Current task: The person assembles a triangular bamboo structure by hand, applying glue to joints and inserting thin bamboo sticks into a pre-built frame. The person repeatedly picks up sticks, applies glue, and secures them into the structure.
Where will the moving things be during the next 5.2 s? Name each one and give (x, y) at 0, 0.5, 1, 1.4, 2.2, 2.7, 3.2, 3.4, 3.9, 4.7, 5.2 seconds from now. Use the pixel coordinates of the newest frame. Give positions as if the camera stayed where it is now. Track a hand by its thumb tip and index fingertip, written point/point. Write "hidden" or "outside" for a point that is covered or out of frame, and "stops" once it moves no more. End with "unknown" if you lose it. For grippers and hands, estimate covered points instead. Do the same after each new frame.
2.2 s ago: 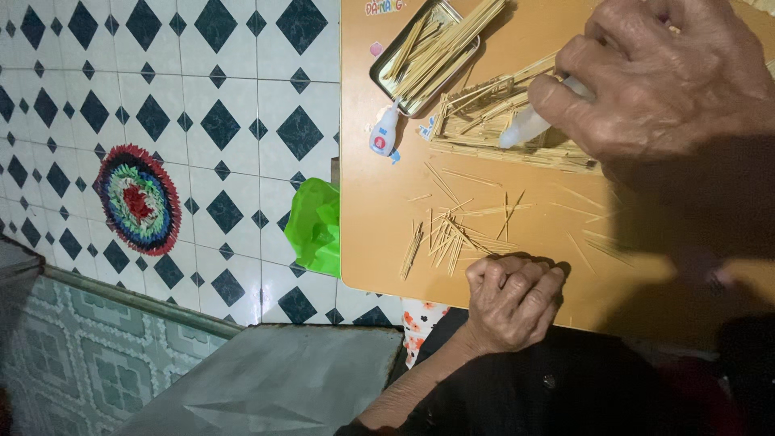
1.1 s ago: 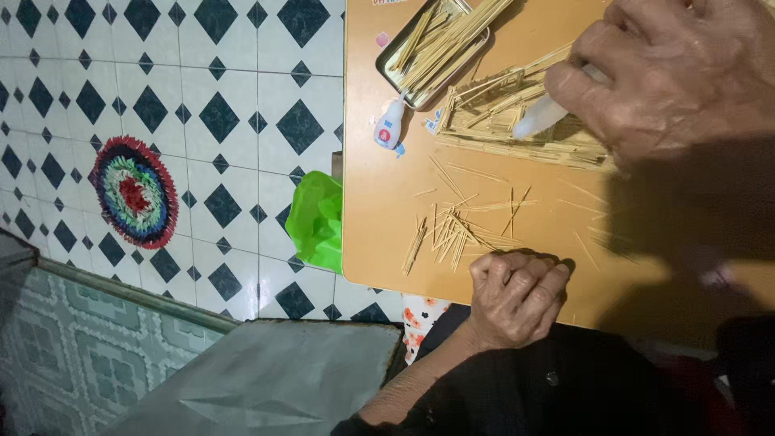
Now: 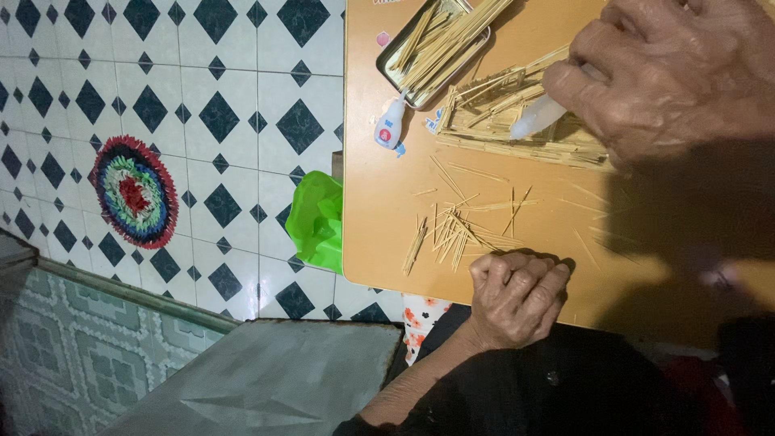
translucent glue bottle: (541, 113) (543, 113) (547, 112) (560, 112) (586, 136) (492, 211) (365, 201) (376, 189) (378, 197) stops
left hand: (562, 280)/(568, 264) (558, 275)/(568, 265) (562, 278)/(570, 264) (562, 278)/(570, 264) (566, 292)/(576, 281) (566, 317)/(579, 313) (488, 348)/(495, 344) (478, 331)/(481, 325) (457, 319)/(459, 304) (427, 300)/(421, 288) (431, 295)/(412, 276)
right hand: (592, 64)/(591, 76) (581, 65)/(582, 72) (577, 62)/(591, 62) (598, 78)/(599, 70) (600, 188)/(583, 130) (483, 270)/(479, 227) (371, 228)/(360, 210) (376, 223)/(378, 200) (393, 233)/(381, 200) (601, 238)/(606, 230) (506, 224)/(515, 229)

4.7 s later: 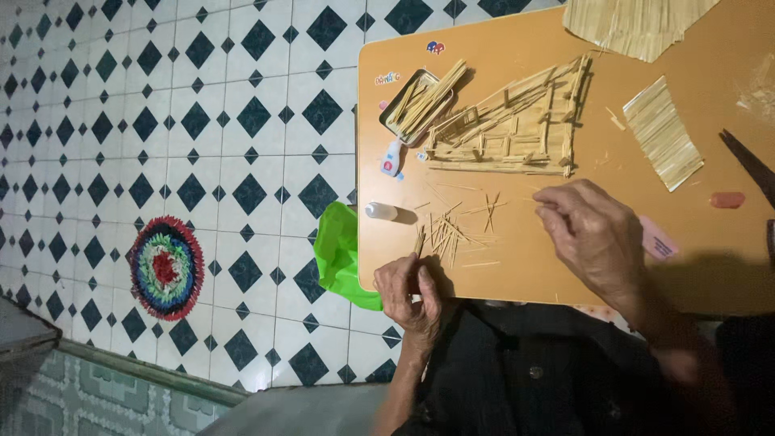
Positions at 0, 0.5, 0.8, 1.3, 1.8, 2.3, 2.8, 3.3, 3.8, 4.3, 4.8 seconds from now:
thin bamboo stick: hidden hidden hidden (548, 200) (540, 194) (506, 216) (502, 211) (520, 192) (503, 157) stops
left hand: (420, 267)/(414, 258) (424, 266)/(408, 253) (424, 266)/(409, 253) (465, 273)/(458, 258) (462, 269)/(459, 258) (505, 217)/(501, 211) (486, 203)/(483, 201) (514, 189)/(511, 185) (504, 163)/(498, 165) (499, 157)/(497, 163) (502, 157)/(501, 162)
right hand: (539, 207)/(538, 198) (475, 210)/(481, 212) (565, 210)/(566, 213) (572, 212)/(570, 214) (547, 203)/(558, 207) (514, 221)/(512, 223) (525, 201)/(522, 204) (540, 200)/(541, 210) (569, 180)/(568, 176) stops

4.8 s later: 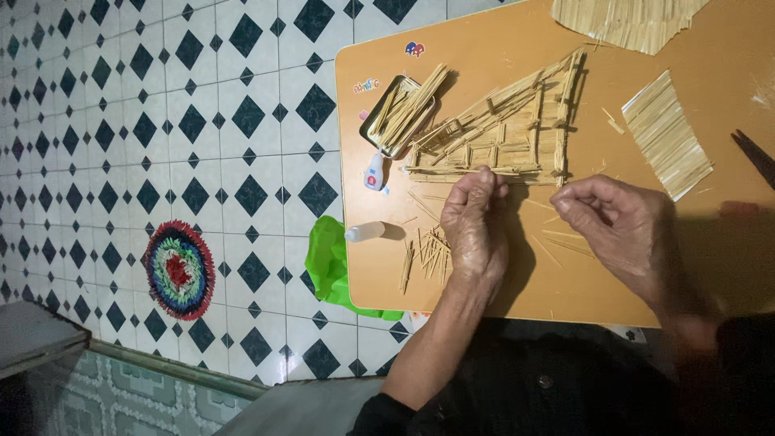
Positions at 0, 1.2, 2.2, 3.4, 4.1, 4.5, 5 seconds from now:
thin bamboo stick: (489, 172) (428, 296) hidden hidden hidden hidden hidden
thin bamboo stick: hidden (542, 254) (546, 250) (502, 211) (492, 174) stops
left hand: (487, 177)/(485, 182) (426, 295)/(421, 296) (514, 271)/(507, 266) (499, 212)/(495, 215) (489, 180)/(486, 181) stops
right hand: (561, 205)/(557, 202) (558, 251)/(565, 269) (555, 255)/(551, 249) (513, 231)/(514, 233) (531, 271)/(533, 269) (529, 271)/(528, 271) (527, 273)/(528, 276)

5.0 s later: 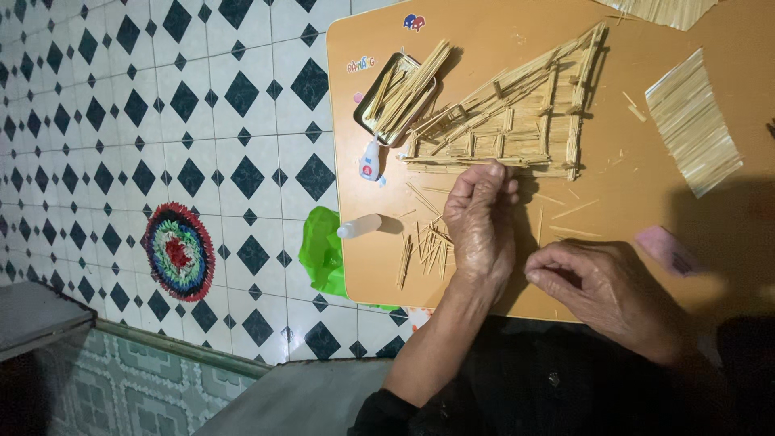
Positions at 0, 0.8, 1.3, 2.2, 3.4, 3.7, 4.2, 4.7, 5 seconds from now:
left hand: (499, 171)/(493, 175) (495, 169)/(494, 172) (498, 168)/(494, 171) (499, 167)/(496, 166) (501, 164)/(499, 156) stops

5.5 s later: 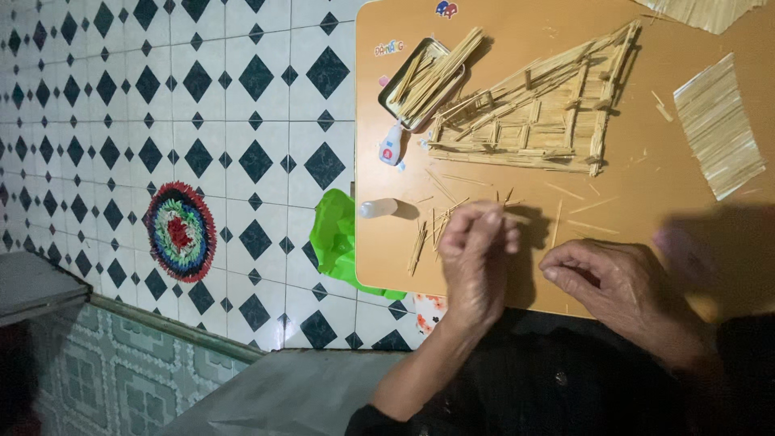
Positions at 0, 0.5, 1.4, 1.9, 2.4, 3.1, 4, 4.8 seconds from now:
thin bamboo stick: (499, 213) (402, 286) hidden hidden hidden hidden hidden hidden
thin bamboo stick: hidden hidden (476, 231) (462, 242) (449, 240) (464, 233) (466, 217) (462, 218)
left hand: (496, 217)/(494, 218) (400, 276)/(399, 281) (407, 269)/(399, 259) (466, 250)/(452, 238) (456, 250)/(442, 241) (468, 239)/(467, 237) (471, 229)/(471, 223) (467, 223)/(464, 217)
right hand: (550, 271)/(546, 273) (484, 249)/(483, 247) (480, 225)/(488, 225) (469, 264)/(469, 255) (464, 258)/(461, 247) (447, 88)/(435, 77) (423, 67)/(411, 67) (421, 53)/(419, 60)

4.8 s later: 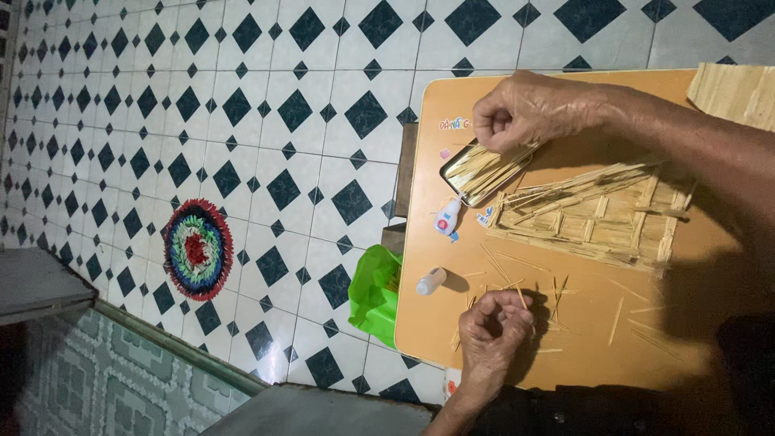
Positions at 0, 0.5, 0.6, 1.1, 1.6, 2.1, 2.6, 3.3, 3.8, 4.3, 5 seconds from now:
thin bamboo stick: (524, 305) (518, 311) (517, 306) (528, 328) hidden hidden hidden hidden hidden hidden hidden
small bunch of bamboo sticks: hidden (485, 163) (479, 168) (536, 317) (585, 340) (551, 360) (561, 369) (544, 347) (549, 353) (572, 354) (568, 370)
left hand: (530, 312)/(527, 305) (523, 313)/(520, 317) (518, 309)/(515, 316) (525, 335)/(521, 332) (532, 348)/(543, 340) (553, 364)/(545, 366) (559, 374)/(561, 369) (551, 351)/(548, 350) (545, 341)/(542, 338) (533, 326)/(526, 335) (559, 351)/(554, 346)
right hand: (497, 140)/(495, 148) (493, 153)/(482, 151) (490, 160)/(479, 157) (574, 313)/(573, 319) (610, 344)/(623, 338) (571, 377)/(583, 363) (578, 376)/(587, 367) (574, 378)/(571, 382) (575, 369)/(576, 376) (579, 357)/(572, 358) (591, 393)/(586, 383)

